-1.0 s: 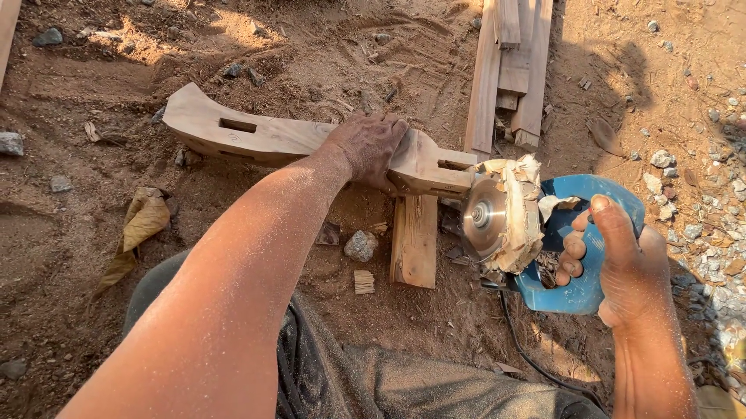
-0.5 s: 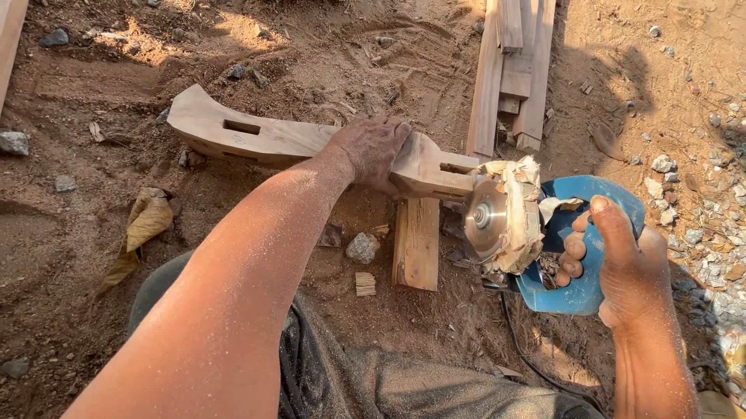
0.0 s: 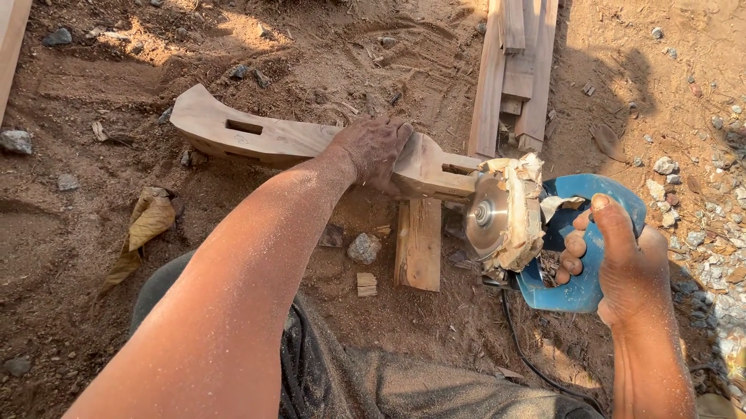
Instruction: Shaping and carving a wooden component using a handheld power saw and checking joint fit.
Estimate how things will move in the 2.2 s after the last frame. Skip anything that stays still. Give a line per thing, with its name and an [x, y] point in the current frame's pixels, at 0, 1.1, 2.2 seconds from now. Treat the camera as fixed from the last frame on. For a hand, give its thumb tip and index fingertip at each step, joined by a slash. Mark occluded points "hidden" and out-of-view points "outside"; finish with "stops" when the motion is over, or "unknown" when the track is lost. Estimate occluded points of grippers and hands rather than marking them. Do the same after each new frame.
right hand: [600, 200]/[584, 221] [596, 189]/[584, 212] [596, 184]/[582, 207]

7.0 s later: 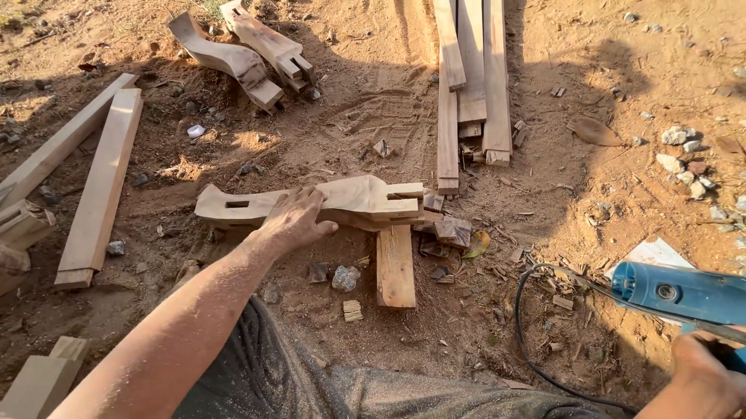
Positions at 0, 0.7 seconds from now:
blue handheld power saw: [688, 303] [646, 323]
left hand: [334, 228]/[321, 197] [348, 235]/[334, 203]
right hand: outside [421, 239]/[463, 188]

